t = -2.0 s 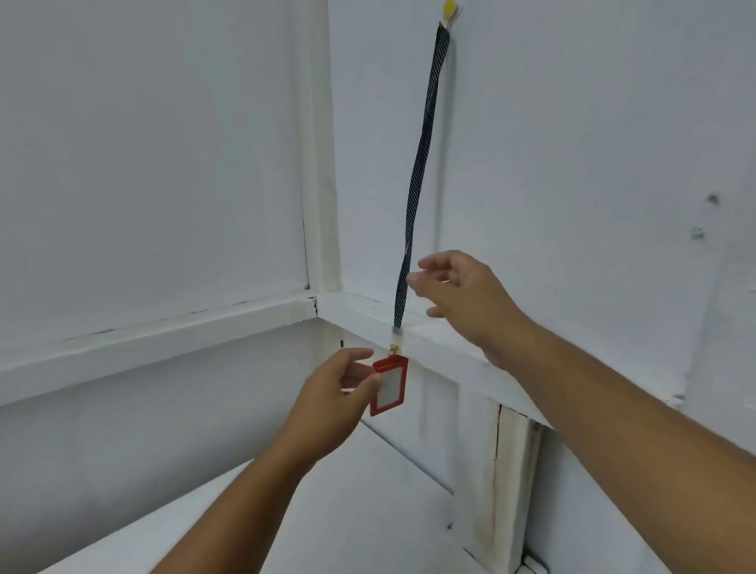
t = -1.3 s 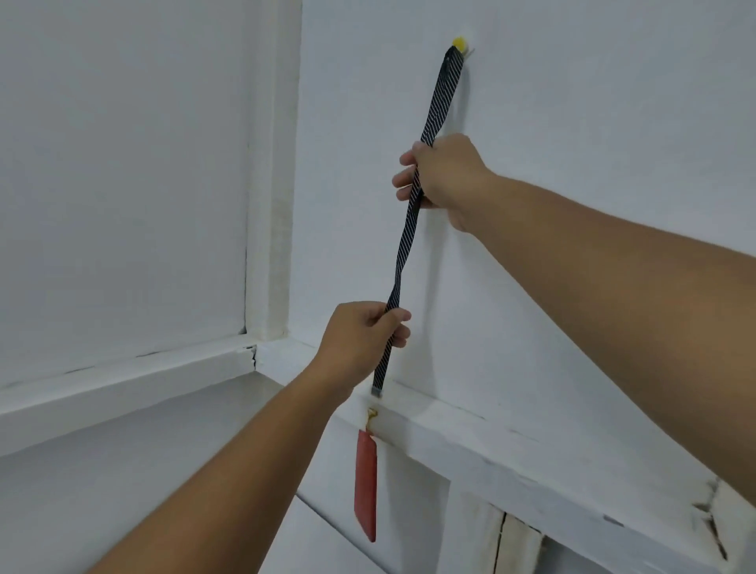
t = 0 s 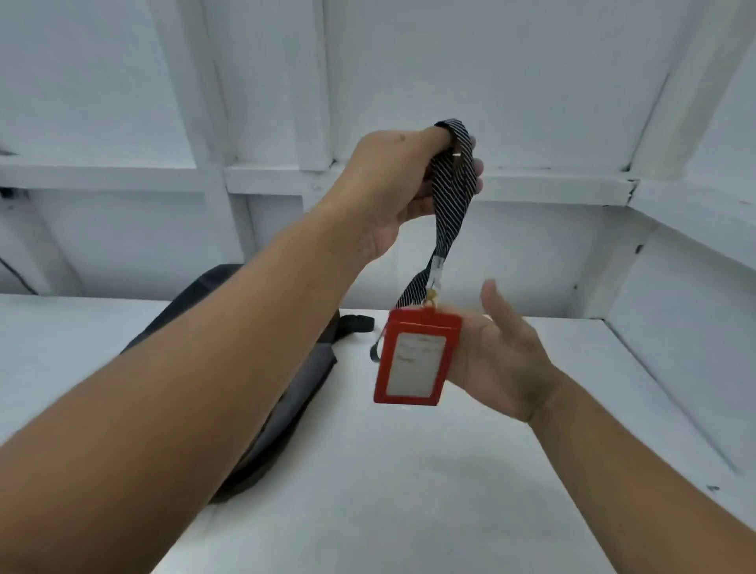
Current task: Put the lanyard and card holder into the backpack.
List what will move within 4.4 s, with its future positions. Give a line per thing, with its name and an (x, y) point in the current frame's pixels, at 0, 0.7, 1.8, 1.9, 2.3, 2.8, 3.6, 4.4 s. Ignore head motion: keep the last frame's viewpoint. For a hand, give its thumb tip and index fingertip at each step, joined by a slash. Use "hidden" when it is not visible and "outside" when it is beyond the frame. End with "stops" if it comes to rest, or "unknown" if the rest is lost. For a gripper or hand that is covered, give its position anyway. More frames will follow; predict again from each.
red card holder with striped lanyard: (418, 349) (182, 386) (174, 306) (170, 293) (167, 247) (118, 279) (133, 288) (69, 227)
left hand: (452, 141)/(468, 154) (140, 317)/(160, 343) (116, 279)/(132, 281) (103, 272)/(125, 271) (92, 240)/(110, 236) (100, 276)/(100, 273) outside/(27, 262) (5, 215)/(12, 208)
right hand: (472, 282)/(398, 316) (124, 355)/(142, 331) (151, 309)/(165, 312) (183, 301)/(162, 321) (149, 318)/(122, 341) (57, 247)/outside (119, 324)/(153, 333) outside/(8, 368)

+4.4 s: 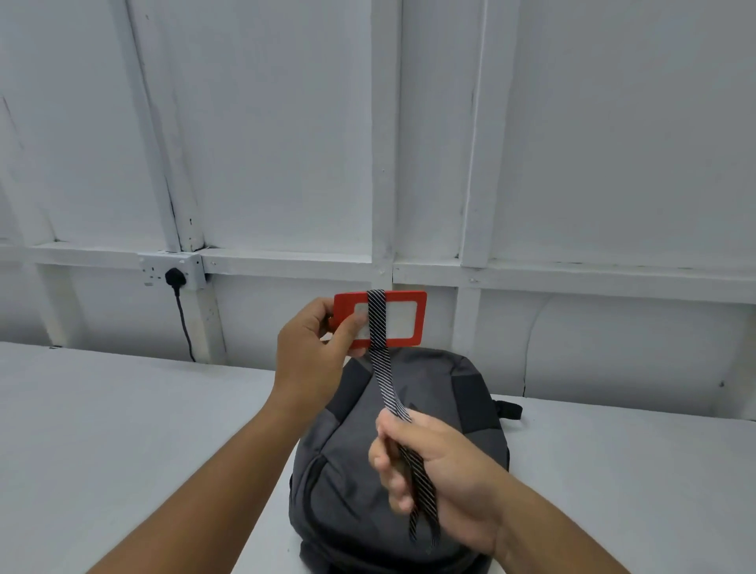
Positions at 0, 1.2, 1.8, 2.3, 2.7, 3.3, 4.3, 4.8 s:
red card holder with striped lanyard: (380, 320) (362, 388) (382, 424) (380, 450) (385, 461) (360, 437) (399, 454) hidden
dark gray backpack: (372, 456) (372, 456) (372, 456) (372, 456) (372, 456) (393, 467) (373, 449) (428, 426)
left hand: (358, 311)/(356, 305) (343, 382)/(338, 375) (356, 429)/(352, 414) (354, 480)/(356, 456) (361, 451)/(363, 434) (341, 438)/(340, 424) (376, 476)/(380, 469) (394, 424)/(393, 402)
right hand: (373, 415)/(381, 437) (418, 391)/(355, 402) (370, 461)/(361, 445) (400, 452)/(365, 439) (390, 466)/(378, 449) (394, 555)/(385, 528) (409, 317)/(407, 336) (409, 328)/(403, 347)

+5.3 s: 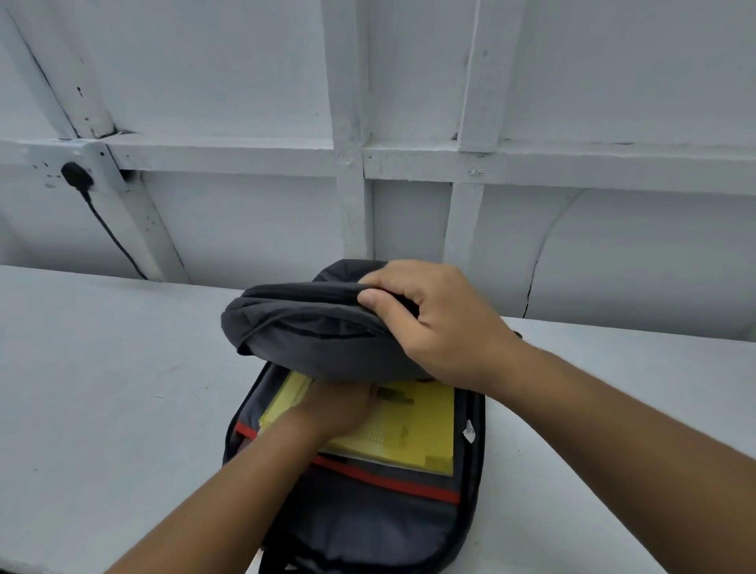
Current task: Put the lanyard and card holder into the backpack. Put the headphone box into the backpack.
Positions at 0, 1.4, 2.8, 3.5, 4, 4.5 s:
dark gray backpack: (366, 420) (305, 454) (384, 343) (384, 343) hidden hidden
left hand: (374, 375)/(372, 354) (278, 555)/(299, 519) (402, 479)/(408, 449) outside unknown
right hand: (369, 287)/(358, 301) (340, 572)/(338, 534) (467, 504)/(457, 494) unknown

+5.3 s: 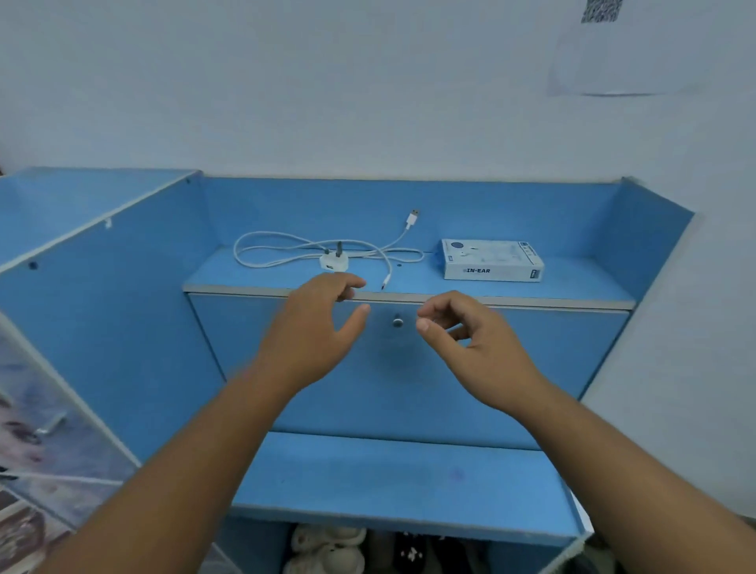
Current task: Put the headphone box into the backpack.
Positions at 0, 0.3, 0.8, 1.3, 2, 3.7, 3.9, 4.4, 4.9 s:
white and blue earphone box: (491, 260) (491, 260) (477, 264) (476, 272) (484, 256) hidden hidden hidden hidden
white charging cable: (328, 249) (328, 249) (350, 255) (356, 253) (338, 204) outside outside hidden hidden
white charger plug: (334, 260) (334, 260) (338, 261) (345, 255) (329, 184) outside hidden hidden hidden
left hand: (365, 309)/(364, 285) (348, 267)/(334, 224) (350, 268)/(337, 255) (349, 269)/(334, 262) (338, 176)/(332, 193) outside unknown
right hand: (419, 324)/(419, 321) (440, 286)/(444, 266) (444, 279)/(460, 247) (429, 286)/(457, 253) (442, 211)/(456, 221) unknown

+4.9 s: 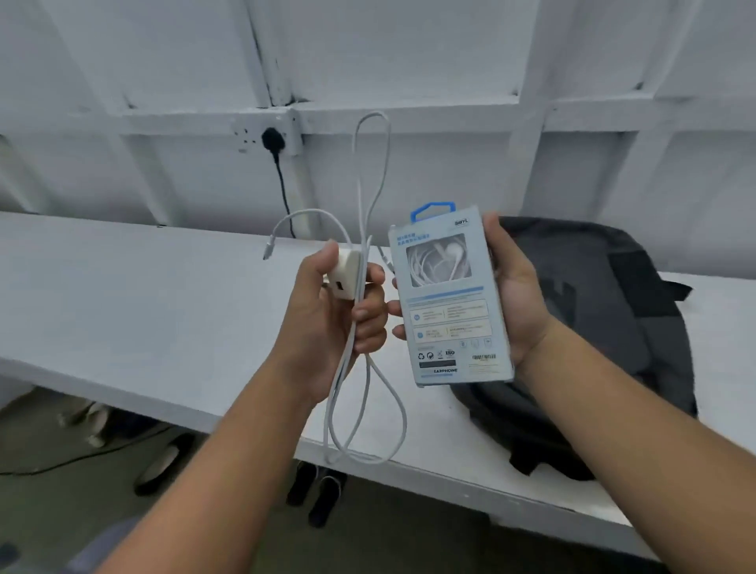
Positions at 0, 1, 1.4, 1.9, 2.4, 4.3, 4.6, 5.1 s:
dark gray backpack: (585, 337) (585, 337) (585, 337) (585, 337) (585, 337) (587, 335) (588, 328) (566, 340)
white and blue earphone box: (451, 296) (527, 345) (529, 344) (522, 341) (482, 320) hidden hidden hidden
white charging cable: (359, 296) (402, 313) (395, 310) (377, 355) stops
white charger plug: (345, 273) (408, 333) (409, 332) hidden hidden (415, 325) stops
left hand: (342, 245)/(380, 288) (427, 331)/(392, 324) (435, 347)/(394, 336) (485, 315)/(479, 330) (439, 300)/(441, 313) (595, 341)/(572, 314) (592, 360)/(591, 338) (537, 404)/(521, 372)
right hand: (479, 214)/(393, 242) (481, 375)/(494, 312) (479, 373)/(493, 308) (476, 372)/(489, 290) (553, 431)/(547, 403) (591, 251)/(579, 258) (589, 326)/(582, 328) (552, 435)/(554, 428)

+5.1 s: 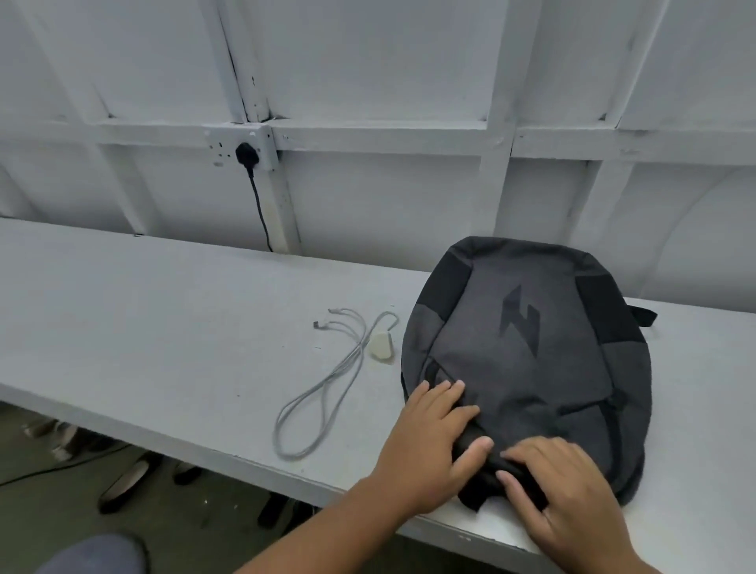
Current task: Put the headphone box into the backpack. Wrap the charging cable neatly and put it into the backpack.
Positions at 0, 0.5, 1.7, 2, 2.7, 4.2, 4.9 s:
white charging cable: (337, 376) (337, 376) (337, 376) (336, 375) (323, 358) (362, 372) (342, 336)
left hand: (489, 435)/(479, 400) (461, 397)/(457, 377) (330, 321)/(359, 310) (340, 322)/(353, 315) (318, 247)/(326, 263) (311, 254)/(333, 292) (355, 277)/(346, 300)
right hand: (504, 468)/(508, 460) (476, 421)/(494, 429) (364, 370)/(372, 377) (365, 373)/(372, 380) (329, 275)/(324, 248) (373, 291)/(371, 306) (350, 326)/(357, 353)

